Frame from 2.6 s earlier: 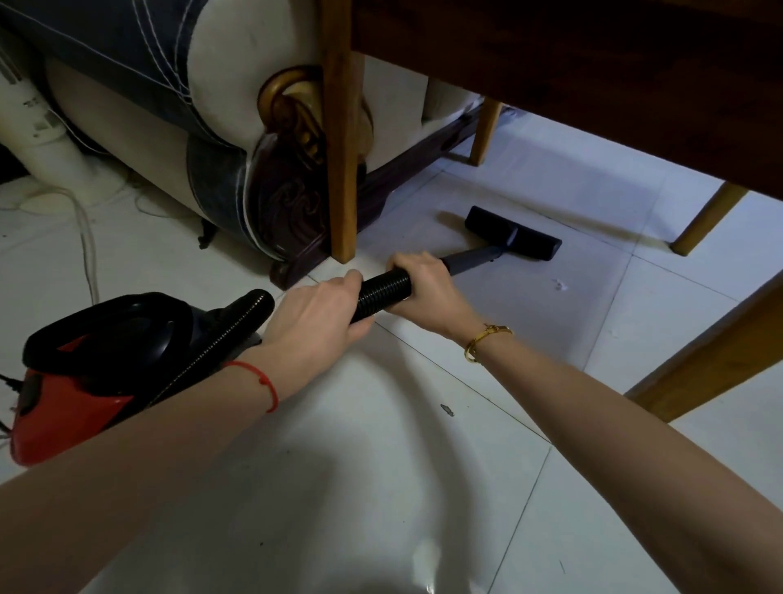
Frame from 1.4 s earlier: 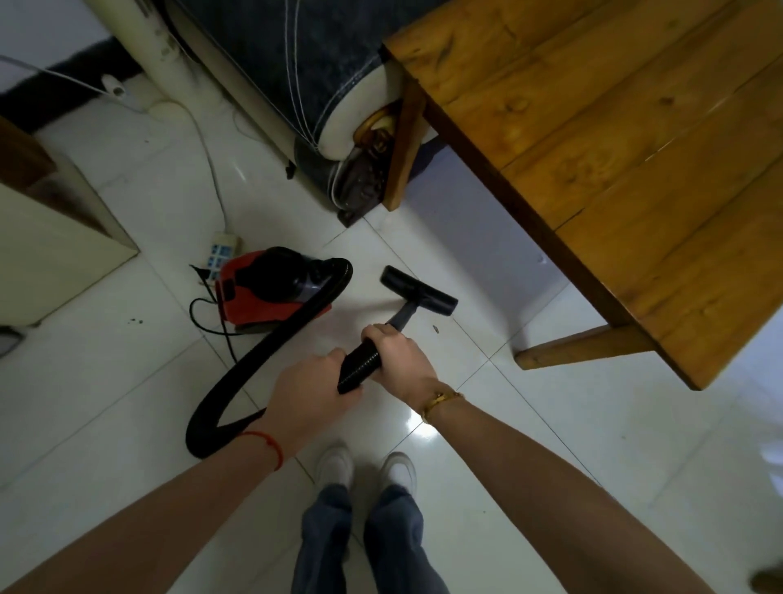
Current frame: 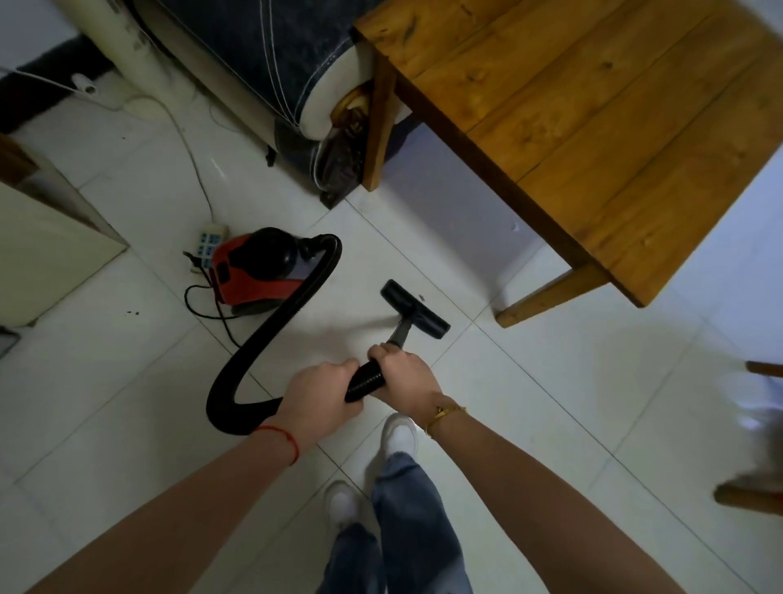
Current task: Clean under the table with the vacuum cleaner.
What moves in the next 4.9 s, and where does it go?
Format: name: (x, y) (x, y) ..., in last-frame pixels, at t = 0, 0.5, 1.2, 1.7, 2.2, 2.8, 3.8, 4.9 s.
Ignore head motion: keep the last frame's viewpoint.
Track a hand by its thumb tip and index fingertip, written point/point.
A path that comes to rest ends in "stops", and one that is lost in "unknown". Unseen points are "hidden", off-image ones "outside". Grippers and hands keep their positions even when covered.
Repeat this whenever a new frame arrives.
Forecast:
black vacuum hose and wand with floor nozzle: (394, 344) (438, 343) (494, 278) (453, 325) (378, 377) (381, 272) (395, 260) (597, 520)
red and black vacuum canister: (263, 269) (263, 269) (263, 269) (263, 269) (263, 269) (263, 269) (263, 269) (321, 337)
left hand: (359, 389)/(351, 377) (410, 385)/(402, 370) (467, 324)/(459, 318) (423, 379)/(414, 376) (360, 447)/(349, 447) (374, 328)/(362, 328) (387, 314)/(378, 312) (600, 593)/(588, 587)
right hand: (368, 380)/(374, 363) (415, 380)/(420, 362) (474, 317)/(474, 296) (434, 364)/(431, 346) (370, 421)/(364, 396) (380, 313)/(371, 295) (392, 306)/(385, 288) (573, 543)/(570, 520)

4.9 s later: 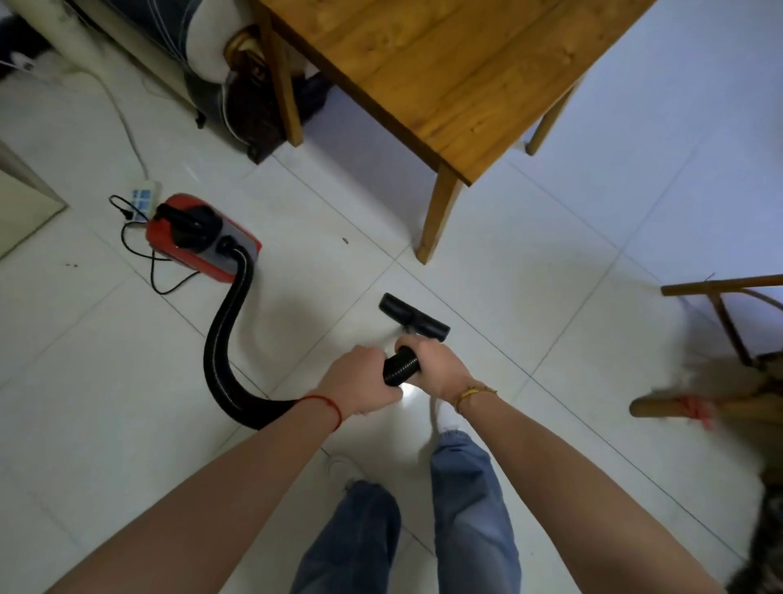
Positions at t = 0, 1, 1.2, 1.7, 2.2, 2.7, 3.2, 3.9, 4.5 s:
black vacuum hose and wand with floor nozzle: (407, 345) (580, 238) (591, 219) (605, 215) (613, 305) (625, 288) (620, 178) (633, 162) (589, 203)
red and black vacuum canister: (202, 236) (275, 231) (284, 231) (307, 240) (310, 257) (322, 263) (325, 247) stops
left hand: (391, 389)/(381, 386) (584, 270)/(581, 266) (598, 253)/(596, 248) (626, 248)/(627, 247) (631, 345)/(631, 347) (648, 331)/(640, 331) (641, 214)/(632, 214) (659, 195)/(651, 195) (618, 239)/(606, 242)
right hand: (397, 375)/(398, 358) (567, 267)/(564, 255) (581, 250)/(574, 239) (596, 249)/(586, 237) (600, 332)/(592, 321) (617, 316)/(609, 307) (618, 210)/(608, 203) (630, 194)/(621, 188) (589, 233)/(578, 227)

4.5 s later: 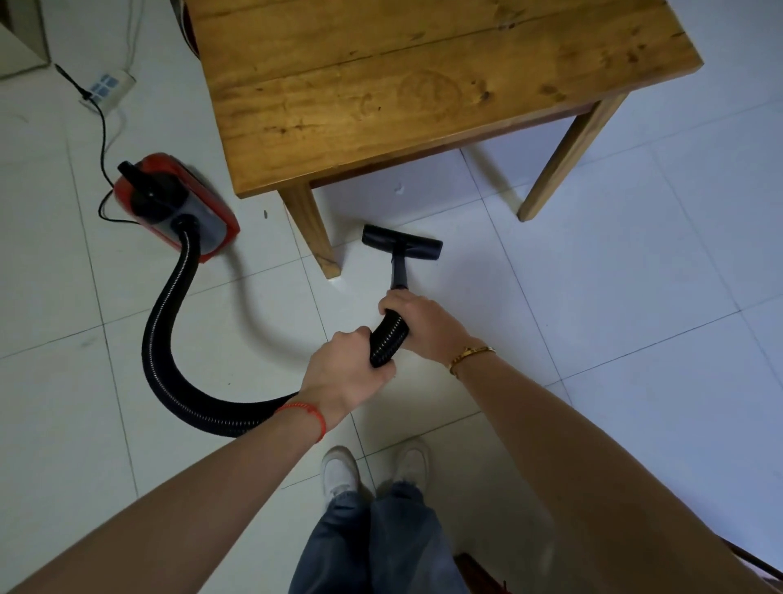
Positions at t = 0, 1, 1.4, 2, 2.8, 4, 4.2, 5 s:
black vacuum hose and wand with floor nozzle: (399, 293) (389, 266) (404, 288) (494, 219) (528, 158) (306, 326) (305, 327) (481, 242)
left hand: (386, 357)/(370, 354) (368, 325)/(356, 323) (380, 351)/(368, 344) (475, 269)/(464, 263) (510, 197)/(498, 195) (246, 384)/(236, 373) (241, 383)/(234, 370) (437, 278)/(430, 271)
right hand: (394, 333)/(388, 318) (380, 305)/(380, 290) (394, 329)/(392, 313) (477, 258)/(475, 244) (505, 200)/(504, 186) (284, 362)/(286, 346) (283, 361)/(286, 347) (456, 275)/(457, 261)

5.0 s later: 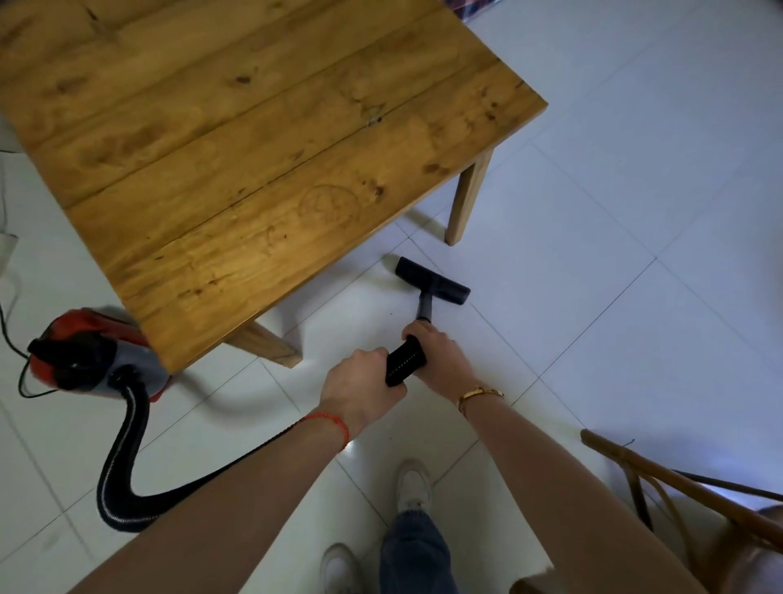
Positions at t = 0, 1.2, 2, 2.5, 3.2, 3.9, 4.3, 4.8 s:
black vacuum hose and wand with floor nozzle: (422, 322) (300, 403) (250, 430) (349, 281) (371, 280) (212, 507) (41, 587) outside
red and black vacuum canister: (95, 355) (95, 355) (95, 355) (95, 355) (95, 355) (95, 355) (76, 372) (54, 374)
left hand: (395, 376)/(386, 370) (254, 477)/(246, 465) (203, 516)/(197, 505) (336, 336)/(324, 334) (351, 334)/(339, 333) outside/(135, 589) outside outside
right hand: (411, 356)/(408, 342) (284, 442)/(284, 424) (243, 468)/(240, 445) (349, 319)/(344, 303) (360, 320)/(357, 306) (197, 541)/(200, 523) outside outside

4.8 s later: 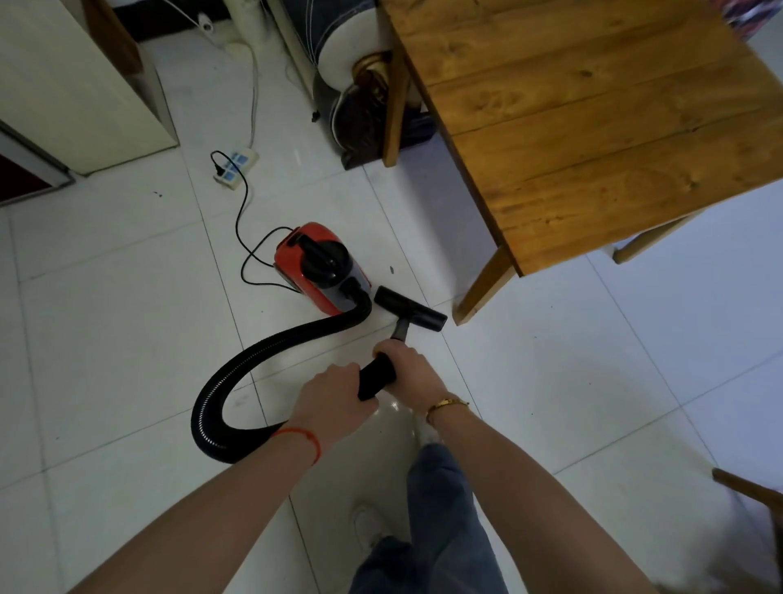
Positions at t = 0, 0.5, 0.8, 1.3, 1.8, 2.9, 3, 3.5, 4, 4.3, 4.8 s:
black vacuum hose and wand with floor nozzle: (395, 343) (397, 230) (396, 169) (378, 141) (334, 187) (334, 138) (341, 127) (357, 123) (335, 189) (342, 205) (390, 183)
red and black vacuum canister: (322, 268) (324, 255) (321, 237) (316, 212) (298, 200) (315, 238) (318, 240) (317, 266) stops
left hand: (369, 392)/(359, 389) (380, 268)/(373, 270) (386, 200)/(373, 203) (369, 172)/(357, 177) (316, 222)/(305, 222) (306, 162)/(298, 160) (313, 149)/(306, 147) (329, 144)/(321, 141) (296, 209)/(287, 206) (301, 226)/(293, 219) (355, 201)/(346, 197)
right hand: (376, 376)/(375, 364) (388, 265)/(384, 255) (391, 205)/(385, 197) (373, 177)/(369, 169) (326, 222)/(322, 212) (321, 171)/(318, 163) (327, 159)/(326, 152) (342, 157)/(344, 150) (312, 223)/(318, 207) (318, 238)/(324, 223) (372, 220)/(373, 202)

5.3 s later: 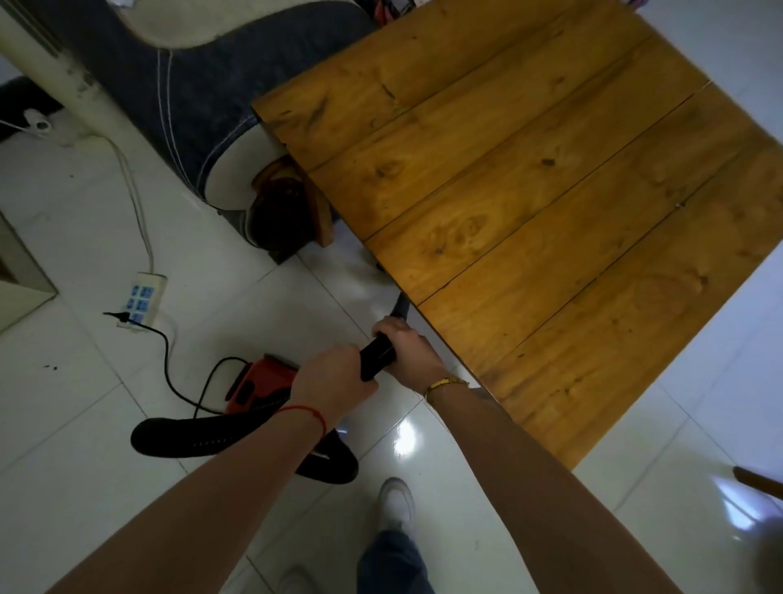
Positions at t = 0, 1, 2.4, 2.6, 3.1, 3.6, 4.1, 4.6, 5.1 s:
black vacuum hose and wand with floor nozzle: (396, 320) (349, 542) (429, 401) (421, 431) outside outside outside (690, 488) (657, 415)
red and black vacuum canister: (274, 393) (274, 393) (274, 393) (274, 393) (285, 407) (288, 418) (298, 423) (304, 420) (304, 420)
left hand: (365, 373)/(358, 369) outside (393, 459)/(382, 452) (381, 496)/(373, 489) outside outside outside (702, 560)/(686, 553) (655, 462)/(642, 456)
right hand: (385, 358)/(378, 337) (321, 577)/(324, 548) (410, 435)/(407, 414) (395, 469)/(396, 448) outside outside outside (665, 513)/(660, 499) (636, 429)/(634, 419)

